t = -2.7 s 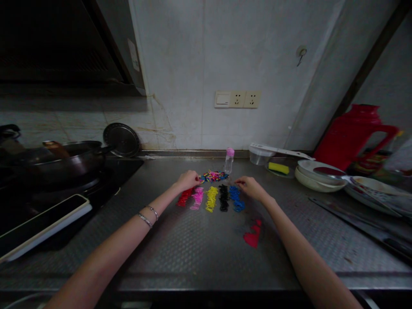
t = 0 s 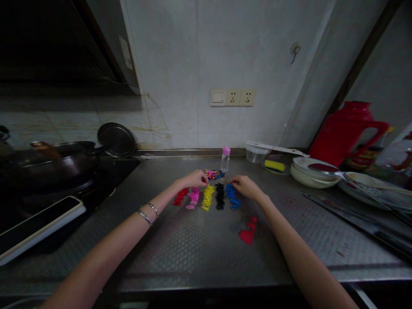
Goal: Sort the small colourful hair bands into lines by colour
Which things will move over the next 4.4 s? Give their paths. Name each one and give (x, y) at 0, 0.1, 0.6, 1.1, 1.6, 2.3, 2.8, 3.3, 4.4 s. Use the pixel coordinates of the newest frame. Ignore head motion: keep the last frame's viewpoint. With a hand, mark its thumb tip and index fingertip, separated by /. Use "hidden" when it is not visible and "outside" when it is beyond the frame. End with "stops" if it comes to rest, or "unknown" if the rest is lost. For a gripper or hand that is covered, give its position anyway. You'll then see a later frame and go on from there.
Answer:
small yellow hair band: hidden hidden (201, 183) (209, 186) hidden hidden hidden hidden hidden
small blue hair band: hidden hidden hidden hidden hidden hidden (220, 172) (226, 172) (233, 180)
left hand: (206, 185)/(208, 187) (206, 186)/(208, 187) (199, 185)/(201, 186) (207, 187)/(210, 188) (187, 178)/(189, 178) (179, 178)/(181, 177) (179, 178)/(181, 178) (179, 179)/(181, 178) (185, 179)/(187, 179)
right hand: (234, 184)/(230, 184) (234, 184)/(230, 184) (234, 184)/(230, 184) (234, 184)/(230, 184) (234, 183)/(230, 183) (224, 178)/(218, 175) (223, 174)/(219, 173) (228, 174)/(224, 171) (236, 182)/(232, 180)

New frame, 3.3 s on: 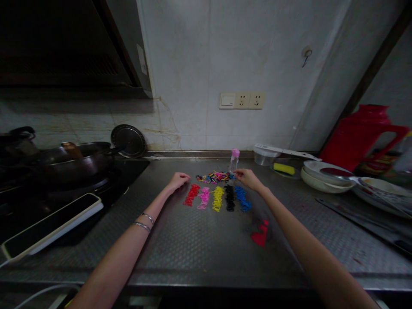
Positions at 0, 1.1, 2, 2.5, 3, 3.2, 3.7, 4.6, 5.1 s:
small blue hair band: (235, 173) (243, 182) hidden hidden hidden hidden hidden hidden hidden
left hand: (188, 179)/(190, 178) (195, 180)/(196, 180) (195, 176)/(197, 177) (194, 184)/(196, 186) (189, 182)/(192, 182) (189, 181)/(191, 181) (188, 180)/(191, 181) (187, 181)/(191, 181) (205, 178)/(206, 176)
right hand: (237, 176)/(233, 173) (246, 184)/(241, 182) (246, 185)/(241, 183) (246, 185)/(241, 184) (234, 180)/(229, 178) (231, 179)/(226, 177) (229, 177)/(228, 177) (226, 177)/(225, 178) (221, 177)/(219, 177)

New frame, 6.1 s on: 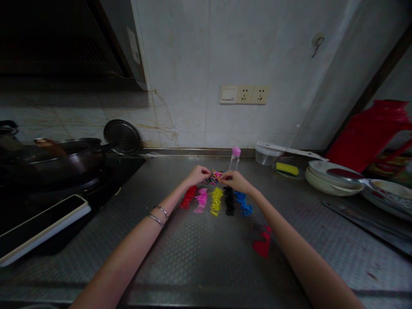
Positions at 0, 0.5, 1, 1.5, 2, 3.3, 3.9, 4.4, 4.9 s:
small yellow hair band: (220, 179) (219, 189) hidden hidden hidden hidden hidden hidden hidden
small black hair band: hidden hidden hidden hidden hidden hidden (194, 177) (194, 177) (224, 185)
left hand: (210, 176)/(212, 176) (206, 175)/(209, 175) (207, 176)/(210, 176) (225, 185)/(228, 185) unknown
right hand: (221, 181)/(219, 182) (220, 189)/(219, 192) (222, 184)/(222, 186) (232, 175)/(232, 177) (235, 177)/(233, 177) (229, 180)/(228, 180) (234, 184)/(229, 182) (235, 181)/(230, 180) (239, 178)/(234, 178)

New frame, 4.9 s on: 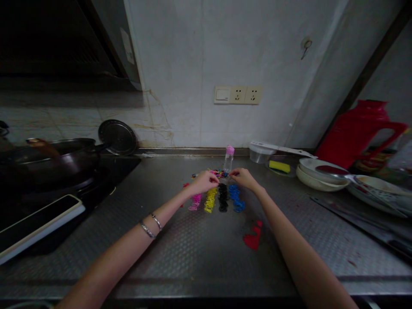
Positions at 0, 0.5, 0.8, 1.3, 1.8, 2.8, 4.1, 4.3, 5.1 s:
small yellow hair band: hidden hidden hidden hidden hidden hidden (192, 175) (191, 175) (208, 194)
left hand: (215, 184)/(218, 184) (217, 191)/(221, 190) (195, 174)/(198, 174) (186, 173)/(188, 173) (187, 175)/(188, 175) (187, 175)/(189, 176) (190, 175)/(192, 176) (190, 174)/(191, 175) (206, 198)/(209, 199)
right hand: (232, 177)/(228, 176) (233, 176)/(229, 176) (235, 176)/(232, 175) (230, 176)/(226, 174) (229, 176)/(225, 175) (229, 178)/(225, 177) (230, 184)/(226, 185) stops

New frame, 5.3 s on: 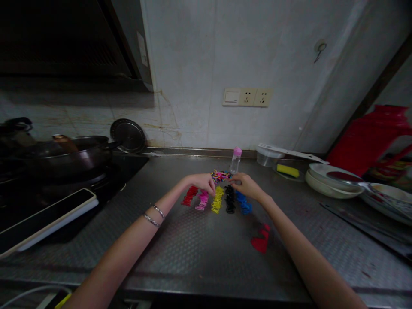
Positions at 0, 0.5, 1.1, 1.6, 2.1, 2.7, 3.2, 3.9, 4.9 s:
left hand: (214, 197)/(215, 197) (213, 200)/(216, 202) (214, 195)/(214, 194) (209, 183)/(210, 185) (207, 180)/(208, 182) (206, 176)/(206, 178) (204, 176)/(204, 178) (203, 176)/(203, 178) (201, 181)/(204, 182)
right hand: (233, 184)/(228, 183) (227, 190)/(219, 191) (229, 185)/(223, 185) (229, 187)/(220, 186) (230, 187)/(219, 184) (225, 187)/(221, 184) (222, 185)/(216, 183) (224, 185)/(217, 183) (217, 183)/(212, 183)

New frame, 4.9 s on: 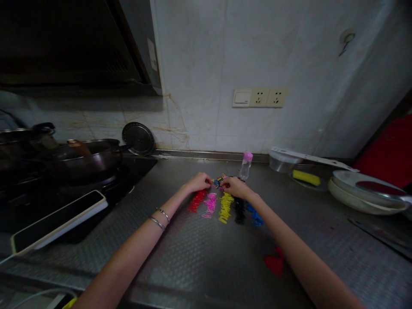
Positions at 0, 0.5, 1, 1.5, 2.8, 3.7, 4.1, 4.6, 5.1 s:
small black hair band: hidden hidden (205, 180) (203, 180) (239, 198) hidden hidden hidden hidden
small pink hair band: hidden hidden hidden hidden hidden (235, 181) (230, 177) (213, 193) hidden
left hand: (209, 186)/(212, 187) (208, 190)/(212, 191) (204, 180)/(205, 179) (202, 180)/(204, 180) (238, 200)/(240, 202) (213, 173)/(215, 176) (209, 174)/(210, 176) (202, 182)/(202, 182) (202, 182)/(202, 184)
right hand: (226, 189)/(220, 188) (225, 185)/(219, 183) (220, 187)/(214, 186) (226, 181)/(222, 181) (239, 183)/(236, 183) (238, 181)/(237, 182) (231, 176)/(229, 178) (217, 194)/(212, 195) (223, 185)/(221, 186)

